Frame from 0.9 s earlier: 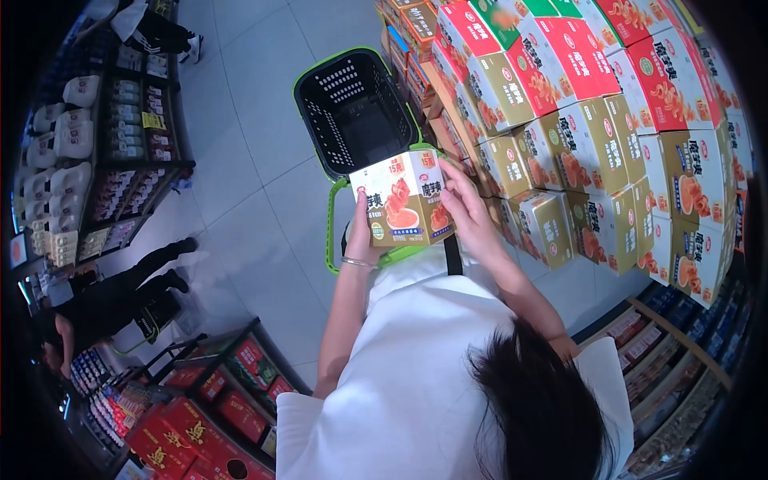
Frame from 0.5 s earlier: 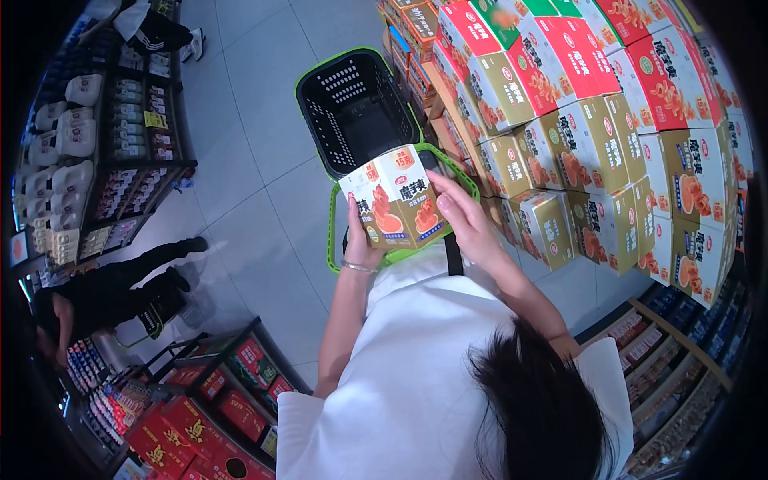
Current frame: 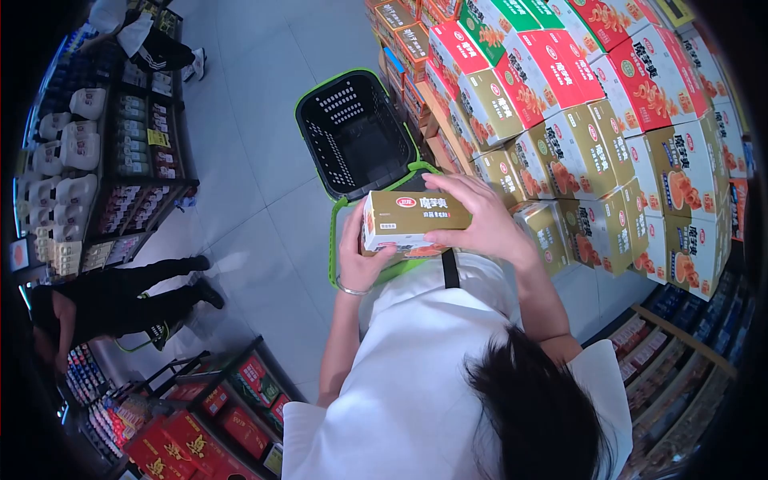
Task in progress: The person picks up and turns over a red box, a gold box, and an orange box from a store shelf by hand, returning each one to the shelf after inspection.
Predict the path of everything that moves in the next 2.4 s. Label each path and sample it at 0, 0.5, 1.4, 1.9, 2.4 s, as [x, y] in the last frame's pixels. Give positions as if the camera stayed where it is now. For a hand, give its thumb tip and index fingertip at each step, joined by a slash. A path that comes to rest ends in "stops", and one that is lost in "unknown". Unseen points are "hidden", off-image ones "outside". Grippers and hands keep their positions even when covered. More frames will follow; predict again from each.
gold and white snack box: [416, 221] [463, 186] [517, 172] stops
left hand: [398, 243]/[363, 200] [416, 220]/[392, 185] [489, 190]/[481, 167] [503, 202]/[507, 182] [506, 210]/[514, 181]
right hand: [432, 236]/[433, 173] [468, 203]/[497, 167] [506, 176]/[540, 164] [511, 173]/[542, 162] [513, 184]/[539, 161]

